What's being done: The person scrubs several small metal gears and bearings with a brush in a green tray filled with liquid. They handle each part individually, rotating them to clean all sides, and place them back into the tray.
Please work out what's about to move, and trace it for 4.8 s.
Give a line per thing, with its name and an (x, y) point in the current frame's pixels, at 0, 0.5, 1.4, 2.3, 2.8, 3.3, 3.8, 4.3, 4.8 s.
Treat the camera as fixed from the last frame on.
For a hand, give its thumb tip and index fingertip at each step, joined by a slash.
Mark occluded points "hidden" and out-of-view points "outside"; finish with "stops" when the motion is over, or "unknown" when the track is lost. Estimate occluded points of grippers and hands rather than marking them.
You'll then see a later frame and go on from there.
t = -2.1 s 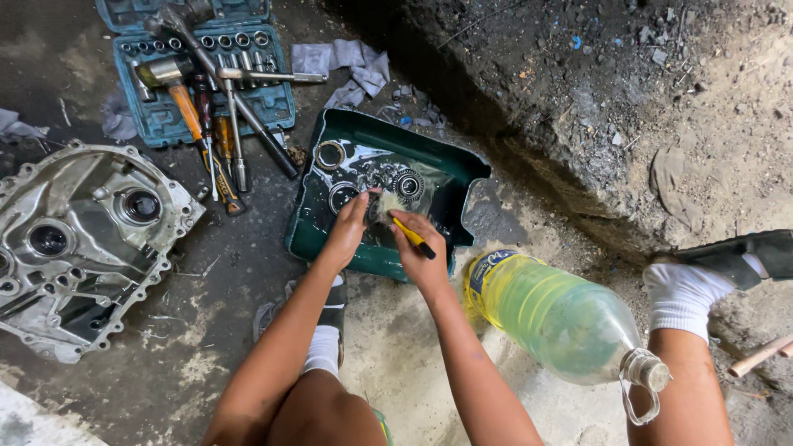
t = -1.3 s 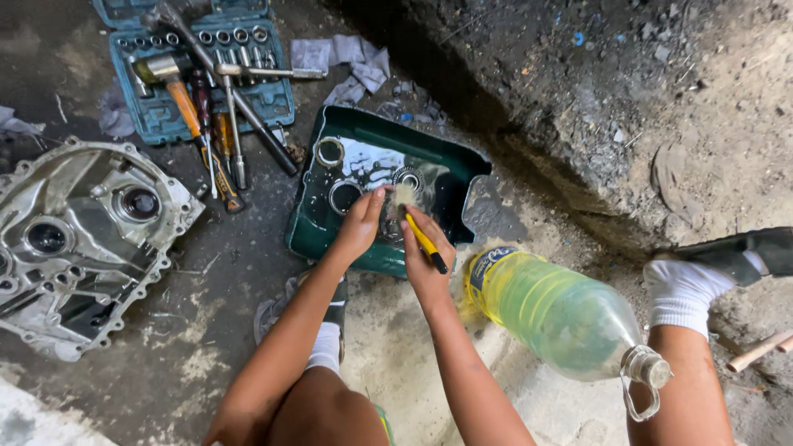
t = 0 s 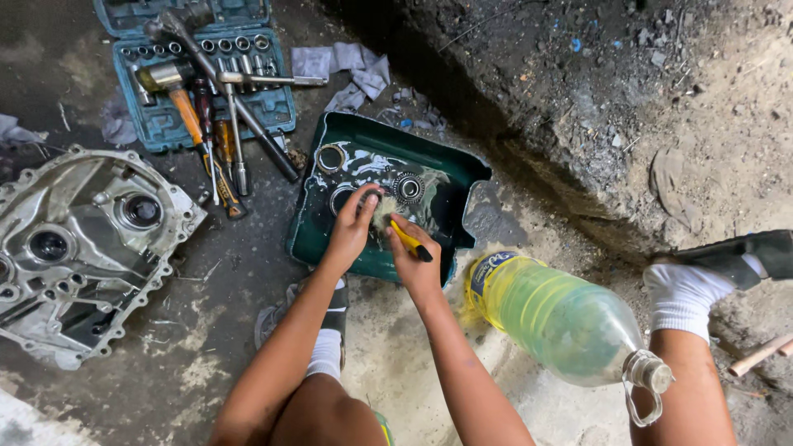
yellow-handled brush: (404, 233) (414, 229) (415, 220) (416, 243) (410, 229) (414, 221) (411, 217) (422, 214) (415, 239)
small steel gear: (373, 204) (377, 206) (371, 208) (360, 209) (368, 210) (373, 205) (370, 203) (353, 194) (355, 202)
left hand: (374, 199)/(379, 192) (380, 202)/(383, 192) (363, 196)/(373, 192) (362, 199)/(352, 197) (371, 217)/(364, 194) (374, 208)/(365, 191) (373, 206)/(362, 190) (349, 198)/(341, 188) (349, 196)/(342, 195)
right hand: (393, 228)/(398, 215) (399, 225)/(404, 213) (404, 220)/(407, 209) (404, 237)/(408, 224) (397, 228)/(400, 212) (397, 218)/(399, 206) (397, 213)/(400, 198) (408, 215)/(409, 201) (401, 241)/(405, 225)

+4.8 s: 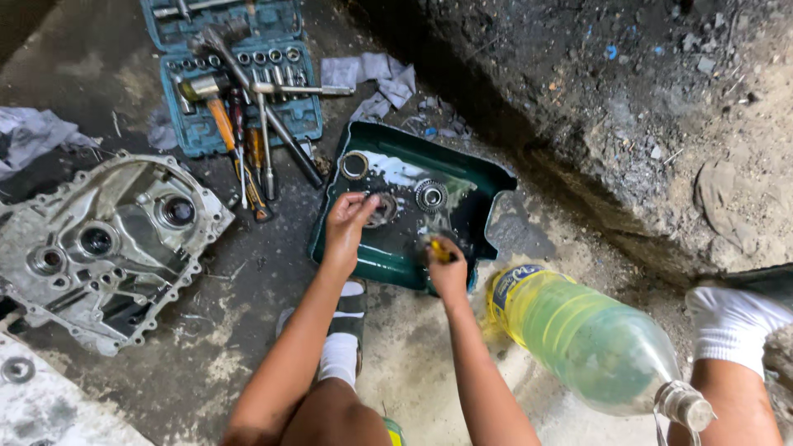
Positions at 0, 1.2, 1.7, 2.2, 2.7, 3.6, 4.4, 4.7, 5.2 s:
yellow-handled brush: (437, 248) (429, 246) (445, 261) (436, 263) (434, 265) (461, 274) (449, 261) (452, 259) (461, 255)
small steel gear: (378, 209) (396, 219) (412, 243) stops
large steel bearing ring: (368, 207) (368, 207) (368, 207) (369, 226) (391, 238) (406, 243) (402, 247) (402, 248) (404, 234)
left hand: (372, 202)/(366, 202) (392, 223)/(386, 207) (381, 223)/(376, 193) (363, 218)/(356, 206) (393, 244)/(403, 218) (398, 226)/(406, 231) (403, 228)/(399, 233) (400, 217)/(411, 228) (412, 233)/(404, 229)
right hand: (424, 249)/(429, 234) (426, 248)/(429, 236) (440, 260)/(444, 250) (431, 261)/(435, 249) (430, 260)/(435, 247) (444, 268)/(449, 254) (432, 257)/(434, 241) (435, 255)/(437, 239) (446, 250)/(451, 237)

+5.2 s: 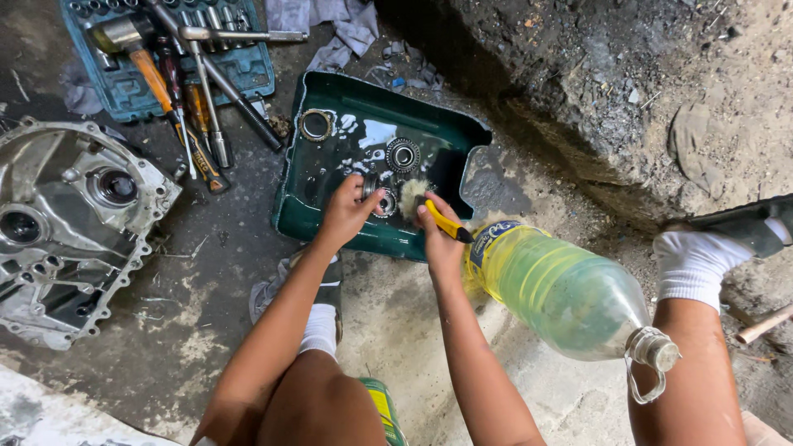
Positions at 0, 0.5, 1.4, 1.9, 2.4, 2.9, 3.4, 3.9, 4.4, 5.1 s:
yellow-handled brush: (435, 213) (431, 216) (405, 225) (413, 201) (426, 194) (427, 224) (405, 219) (402, 211) (381, 228) (402, 223)
large steel bearing ring: (374, 195) (377, 184) (374, 195) (371, 205) (357, 198) (352, 186) (374, 201) (370, 192) (362, 191) (329, 179)
left hand: (383, 193)/(374, 189) (365, 190)/(367, 167) (368, 168)/(373, 175) (370, 176)/(375, 181) (356, 171)/(373, 179) (328, 169)/(340, 183) (371, 181)/(379, 182) (362, 170)/(372, 175) (351, 173)/(367, 174) (304, 157)/(338, 158)
right hand: (419, 208)/(424, 195) (417, 211)/(423, 198) (390, 227)/(391, 208) (391, 204)/(390, 186) (421, 203)/(422, 185) (413, 219)/(416, 207) (384, 219)/(382, 200) (384, 210)/(386, 194) (381, 237)/(364, 210) (398, 221)/(402, 206)

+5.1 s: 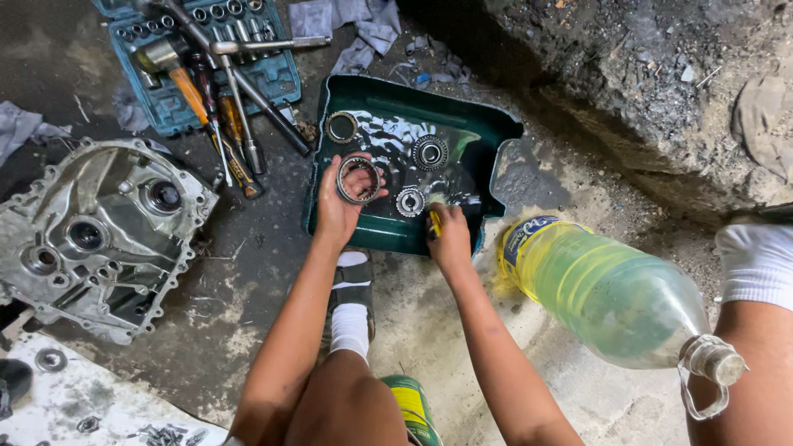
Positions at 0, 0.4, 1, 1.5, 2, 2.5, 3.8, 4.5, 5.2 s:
yellow-handled brush: (434, 221) (419, 221) (420, 210) (419, 200) (443, 207) (431, 214) (418, 214) (421, 228) (410, 217)
large steel bearing ring: (358, 180) (382, 182) (386, 190) (391, 190) (399, 189) (405, 187) (391, 188) (393, 183) (389, 190)
left hand: (334, 160)/(367, 159) (366, 163)/(386, 166) (379, 174)/(388, 171) (375, 178)/(391, 170) (383, 172)/(405, 173) (391, 165)/(410, 167) (380, 171)/(394, 165) (378, 162)/(394, 157) (375, 175)/(390, 168)
right hand: (430, 218)/(433, 203) (406, 223)/(403, 204) (397, 210)/(398, 194) (427, 194)/(417, 196) (424, 211)/(424, 196) (439, 202)/(429, 196) (411, 222)/(398, 195) (418, 231)/(407, 208) (405, 219)/(402, 203)

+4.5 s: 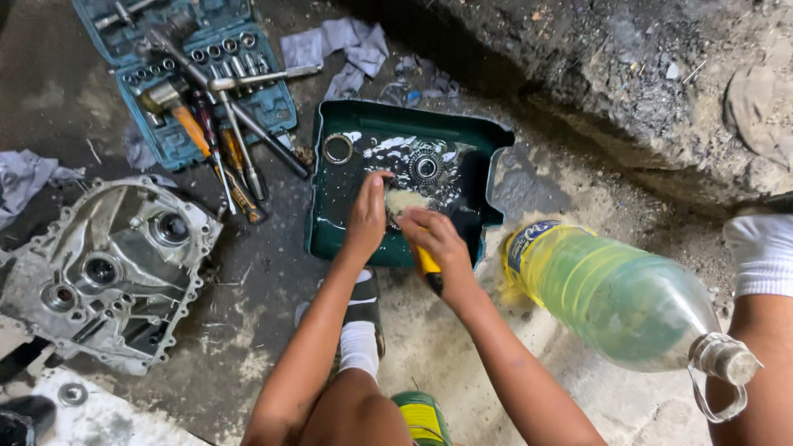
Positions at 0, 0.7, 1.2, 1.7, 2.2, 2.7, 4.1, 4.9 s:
yellow-handled brush: (420, 242) (409, 232) (438, 237) (430, 218) (427, 198) (414, 210) (444, 222) (422, 216)
small steel gear: (403, 212) (403, 212) (403, 212) hidden hidden hidden (401, 211) (384, 210)
large steel bearing ring: (392, 199) (389, 206) (358, 196) (368, 195) (381, 202) (392, 212) (365, 193) (365, 193)
left hand: (375, 180)/(390, 174) (373, 194)/(388, 185) (332, 187)/(369, 178) (341, 181)/(370, 175) (361, 188)/(384, 180) (383, 199)/(394, 192) (401, 233)/(415, 202) (368, 183)/(390, 192)
right hand: (418, 245)/(405, 223) (404, 234)/(400, 219) (436, 245)/(434, 226) (423, 212)/(415, 205) (426, 190)/(419, 188) (397, 216)/(398, 199) (439, 225)/(441, 209) (405, 219)/(406, 203)

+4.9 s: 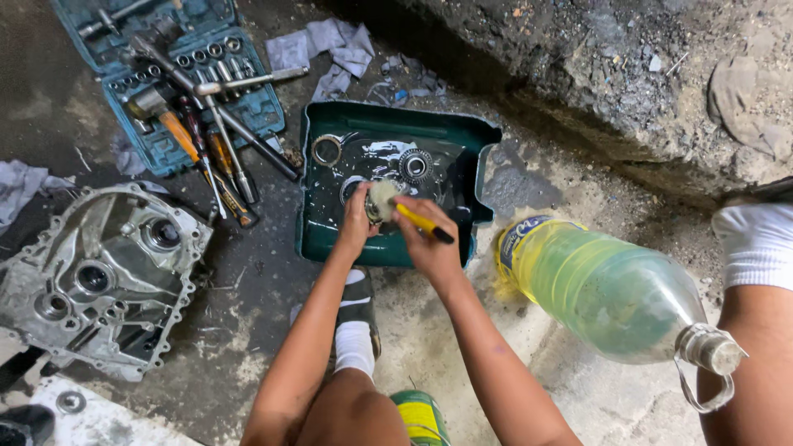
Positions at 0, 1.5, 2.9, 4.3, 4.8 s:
yellow-handled brush: (411, 214) (420, 229) (403, 237) (406, 215) (397, 216)
small steel gear: (375, 209) (353, 202) (367, 213) (358, 204) (365, 210)
left hand: (359, 183)/(382, 191) (331, 182)/(362, 182) (362, 201)/(367, 189) (342, 183)/(358, 188) (345, 196)/(361, 203)
right hand: (394, 218)/(395, 202) (410, 228)/(415, 215) (390, 235)/(390, 220) (378, 222)/(377, 206) (386, 220)/(379, 204)

